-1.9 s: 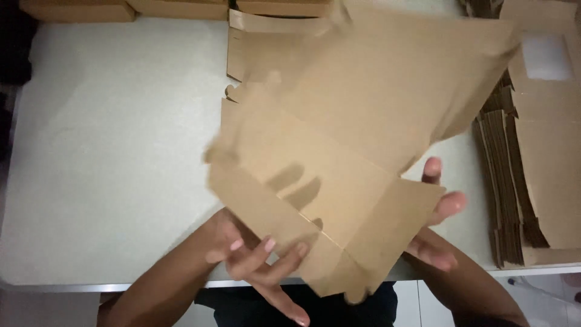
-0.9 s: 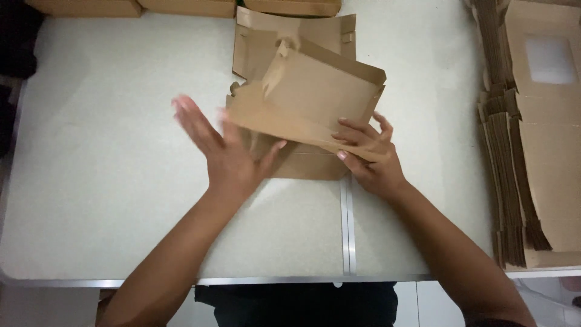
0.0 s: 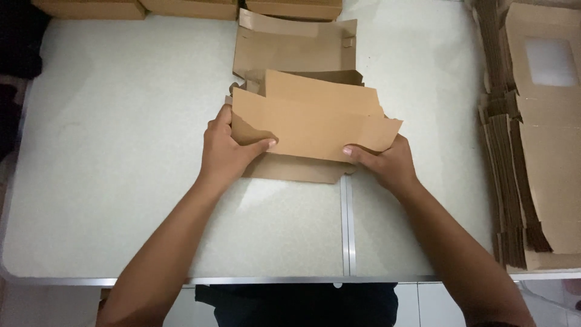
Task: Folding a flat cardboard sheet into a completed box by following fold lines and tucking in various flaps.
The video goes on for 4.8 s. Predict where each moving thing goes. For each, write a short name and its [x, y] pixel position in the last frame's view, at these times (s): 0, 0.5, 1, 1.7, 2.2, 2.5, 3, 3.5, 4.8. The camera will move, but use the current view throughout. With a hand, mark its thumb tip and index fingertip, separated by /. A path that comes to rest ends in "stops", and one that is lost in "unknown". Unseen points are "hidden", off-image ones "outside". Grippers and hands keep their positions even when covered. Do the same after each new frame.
brown die-cut cardboard box blank: [313, 120] [309, 116] [307, 116] [397, 122] [371, 121] [377, 124] [382, 129] [385, 133] [385, 144]
left hand: [273, 145]/[249, 118] [277, 153]/[232, 83] [282, 152]/[260, 94] [299, 162]/[313, 129] [308, 170]/[313, 167] [311, 166]/[317, 160] [307, 158]/[317, 152] [317, 165]/[325, 162] [327, 178]/[342, 167]
right hand: [339, 147]/[358, 136] [329, 154]/[376, 116] [342, 147]/[365, 122] [356, 201]/[355, 202] [342, 167]/[334, 155] [351, 156]/[348, 144] [351, 151]/[346, 143] [344, 155]/[341, 146] [341, 167]/[341, 158]

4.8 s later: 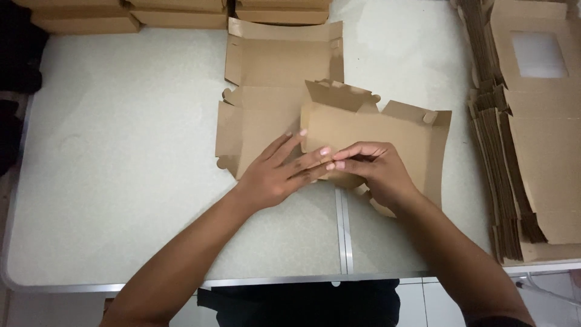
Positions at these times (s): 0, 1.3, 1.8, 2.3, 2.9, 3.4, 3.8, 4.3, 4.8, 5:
brown die-cut cardboard box blank: [374, 141] [368, 141] [372, 144] [372, 138] [365, 132] [336, 117] [335, 98] [340, 103] [351, 117] [351, 125]
left hand: [319, 176]/[333, 166] [313, 178]/[318, 140] [303, 168]/[323, 145] [298, 162]/[299, 157] [288, 152]/[293, 157] [264, 143]/[266, 142] [258, 137]/[260, 138] [252, 133]/[254, 137] [310, 174]/[293, 134] [298, 161]/[291, 146]
right hand: [333, 165]/[332, 157] [340, 181]/[331, 161] [323, 189]/[311, 171] [332, 170]/[319, 163] [332, 169]/[320, 165] [323, 170]/[332, 148] [344, 140]/[351, 140] [337, 140]/[349, 134] [372, 149]/[380, 146] [356, 166]/[389, 147]

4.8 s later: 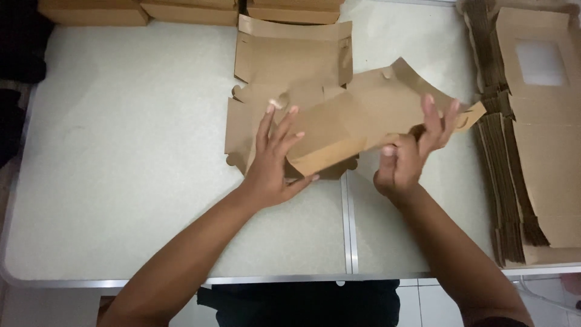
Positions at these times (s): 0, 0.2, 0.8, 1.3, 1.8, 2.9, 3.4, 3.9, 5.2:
brown die-cut cardboard box blank: [363, 118] [362, 125] [368, 123] [343, 123] [325, 110] [285, 112] [286, 108] [286, 98] [286, 105]
left hand: [320, 173]/[305, 133] [307, 160]/[301, 145] [302, 149]/[276, 133] [280, 140]/[247, 117] [295, 151]/[291, 137] [295, 139]/[329, 138] [310, 151]/[331, 147] [298, 157]/[320, 144] [295, 138]/[298, 142]
right hand: [383, 150]/[389, 148] [367, 166]/[400, 149] [369, 169]/[371, 179] [378, 176]/[377, 170] [369, 128]/[424, 99] [328, 161]/[356, 140] [333, 160]/[356, 148] [338, 146]/[343, 136] [346, 153]/[348, 150]

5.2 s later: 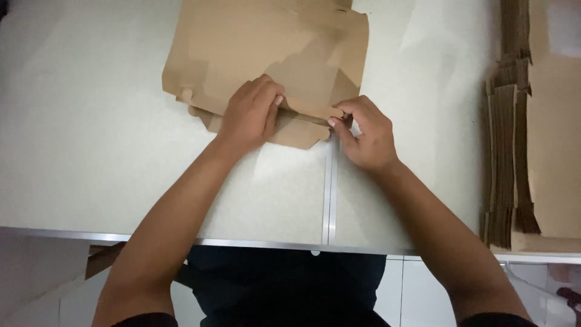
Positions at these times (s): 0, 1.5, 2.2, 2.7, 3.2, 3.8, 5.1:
brown die-cut cardboard box blank: [268, 56] [263, 70] [246, 92] [247, 88] [251, 85] [246, 86] [260, 65]
left hand: [276, 96]/[280, 102] [296, 121]/[301, 121] [292, 118]/[294, 129] [295, 120]/[298, 130] [297, 125]/[300, 133] [298, 129]/[299, 133] [296, 122]/[302, 124]
right hand: [334, 118]/[335, 115] [332, 122]/[331, 124] [319, 118]/[325, 126] [312, 128]/[318, 125] [308, 133]/[312, 120] [308, 132]/[313, 128] [307, 128]/[312, 131]

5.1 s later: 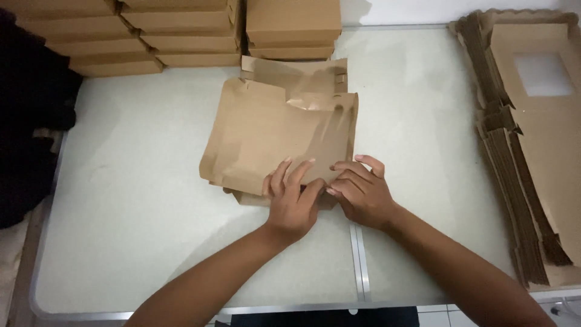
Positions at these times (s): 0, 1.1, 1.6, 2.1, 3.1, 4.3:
brown die-cut cardboard box blank: [281, 141] [282, 139] [307, 143] [331, 135] [330, 126] [334, 124]
left hand: [318, 184]/[323, 185] [330, 198]/[314, 201] [302, 210]/[301, 214] [303, 196]/[313, 204] [312, 189]/[311, 179] [313, 174]/[315, 167]
right hand: [328, 187]/[332, 189] [315, 204]/[312, 170] [347, 176]/[359, 132] [355, 172]/[363, 149] [353, 159]/[373, 139] [338, 167]/[352, 150]

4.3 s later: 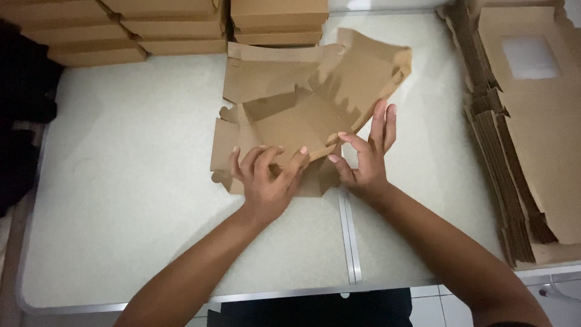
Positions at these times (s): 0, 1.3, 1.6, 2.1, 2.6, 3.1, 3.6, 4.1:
brown die-cut cardboard box blank: [322, 109] [328, 116] [301, 109] [298, 111] [292, 116] [324, 117] [339, 113] [339, 108]
left hand: [302, 161]/[304, 153] [297, 161]/[302, 166] [290, 157]/[296, 163] [288, 153]/[293, 159] [297, 153]/[301, 159] [312, 143]/[311, 151] [340, 132]/[336, 144] [342, 143]/[340, 155]
right hand: [328, 154]/[341, 135] [316, 162]/[313, 161] [312, 167]/[318, 159] [309, 173]/[315, 160] [313, 163]/[319, 150] [327, 172]/[341, 152] [346, 172]/[354, 145] [346, 170]/[358, 143]

